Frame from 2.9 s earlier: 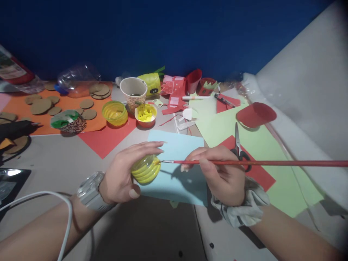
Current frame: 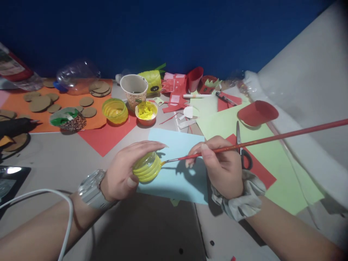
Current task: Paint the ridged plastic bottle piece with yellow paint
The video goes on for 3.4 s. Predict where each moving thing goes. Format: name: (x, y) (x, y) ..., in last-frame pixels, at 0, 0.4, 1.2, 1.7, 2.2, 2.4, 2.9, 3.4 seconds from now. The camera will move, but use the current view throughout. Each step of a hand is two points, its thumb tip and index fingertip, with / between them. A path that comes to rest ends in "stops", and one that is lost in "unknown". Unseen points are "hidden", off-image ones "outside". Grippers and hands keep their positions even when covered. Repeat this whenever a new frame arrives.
long red paintbrush: (253, 142) (255, 141) (253, 161) (250, 154) (246, 161) (246, 153) (243, 158) (241, 174)
left hand: (137, 189)/(163, 148) (127, 191)/(164, 149) (132, 192)/(165, 149) (135, 190)/(165, 148) (134, 190)/(164, 149) (136, 190)/(165, 148) (134, 197)/(164, 148) (137, 199)/(162, 144)
right hand: (200, 146)/(197, 156) (198, 142)/(196, 153) (201, 161)/(197, 173) (201, 156)/(197, 165) (197, 161)/(192, 167) (204, 153)/(200, 159) (205, 158)/(201, 162) (203, 169)/(193, 179)

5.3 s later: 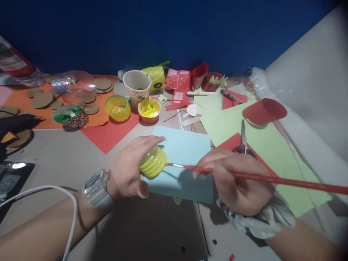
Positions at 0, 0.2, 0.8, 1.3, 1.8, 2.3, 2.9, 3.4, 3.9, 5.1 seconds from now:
long red paintbrush: hidden (252, 187) (257, 163) (256, 160) (257, 172) (257, 168) (256, 161) (255, 158) (253, 149) (247, 173)
left hand: (150, 204)/(165, 140) (147, 205)/(165, 140) (150, 208)/(170, 144) (154, 209)/(171, 145) (153, 226)/(175, 146) (155, 222)/(173, 144) (152, 223)/(173, 143) (150, 226)/(173, 142) (139, 236)/(173, 143) (143, 235)/(175, 145)

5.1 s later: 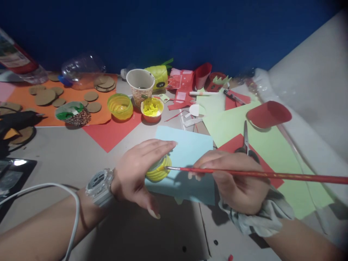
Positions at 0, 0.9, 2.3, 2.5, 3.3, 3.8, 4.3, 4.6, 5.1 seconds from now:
long red paintbrush: (256, 174) (259, 173) (287, 156) (285, 165) (285, 147) (281, 159) (276, 167) (272, 180) (275, 168)
left hand: (147, 234)/(179, 144) (143, 232)/(178, 142) (153, 239)/(176, 140) (154, 239)/(177, 140) (152, 235)/(177, 142) (158, 230)/(176, 141) (157, 226)/(175, 141) stops
right hand: (213, 172)/(201, 170) (218, 170)/(207, 167) (219, 154)/(215, 158) (219, 162)/(212, 164) (217, 150)/(213, 157) (216, 158)/(209, 164) (215, 161)/(206, 164) (215, 174)/(203, 179) (222, 164)/(214, 170)

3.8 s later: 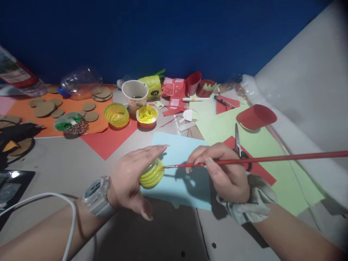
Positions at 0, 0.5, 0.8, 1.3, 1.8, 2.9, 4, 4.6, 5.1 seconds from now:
long red paintbrush: (254, 159) (251, 167) (246, 178) (249, 168) (251, 161) (253, 179) (264, 195) (266, 194) (266, 183)
left hand: (152, 234)/(167, 147) (152, 230)/(166, 147) (151, 230)/(166, 147) (151, 230)/(166, 147) (151, 227)/(167, 148) (136, 252)/(169, 150) outside/(174, 152) (133, 260)/(167, 141) (128, 259)/(168, 144)
right hand: (204, 161)/(197, 167) (203, 164)/(194, 167) (202, 176)/(190, 181) (208, 166)/(199, 172) (207, 159)/(200, 163) (201, 175)/(191, 179) (197, 183)/(191, 188) (198, 181)/(195, 190) (207, 172)/(203, 181)

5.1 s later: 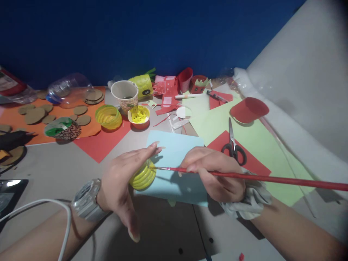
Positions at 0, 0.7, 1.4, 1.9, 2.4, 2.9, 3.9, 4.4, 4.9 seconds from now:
long red paintbrush: (249, 177) (245, 177) (242, 181) (242, 173) (240, 168) (240, 168) (239, 164) (240, 178) (245, 180)
ridged yellow-painted plastic bottle piece: (143, 175) (142, 175) (141, 177) (140, 177) (140, 177) (140, 177) (140, 177) (136, 178) (144, 175)
left hand: outside/(156, 143) (126, 255)/(158, 146) outside/(160, 149) (118, 258)/(158, 147) outside/(155, 144) outside/(154, 145) (117, 260)/(151, 143) outside/(153, 146) (159, 222)/(164, 145)
right hand: (195, 169)/(189, 179) (195, 172)/(187, 180) (193, 178)/(184, 186) (199, 167)/(189, 176) (195, 165)/(186, 171) (188, 163)/(181, 167) (190, 165)/(181, 171) (189, 175)/(180, 181) (190, 173)/(183, 181)

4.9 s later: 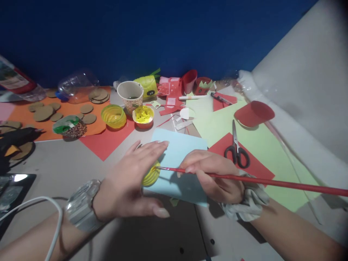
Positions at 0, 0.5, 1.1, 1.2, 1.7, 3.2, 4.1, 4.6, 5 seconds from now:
long red paintbrush: (251, 181) (253, 159) (251, 144) (251, 144) (250, 151) (247, 145) (244, 144) (239, 143) (238, 145)
left hand: (164, 219)/(169, 144) (160, 209)/(167, 142) (148, 210)/(165, 144) (149, 210)/(165, 143) (148, 217)/(161, 136) (146, 220)/(161, 138) (149, 216)/(161, 138) stops
right hand: (195, 173)/(188, 180) (191, 161)/(187, 163) (191, 149)/(187, 156) (193, 150)/(189, 157) (190, 154)/(187, 157) (190, 153)/(188, 160) (189, 150)/(188, 158) (189, 147)/(188, 156) (190, 147)/(188, 155)

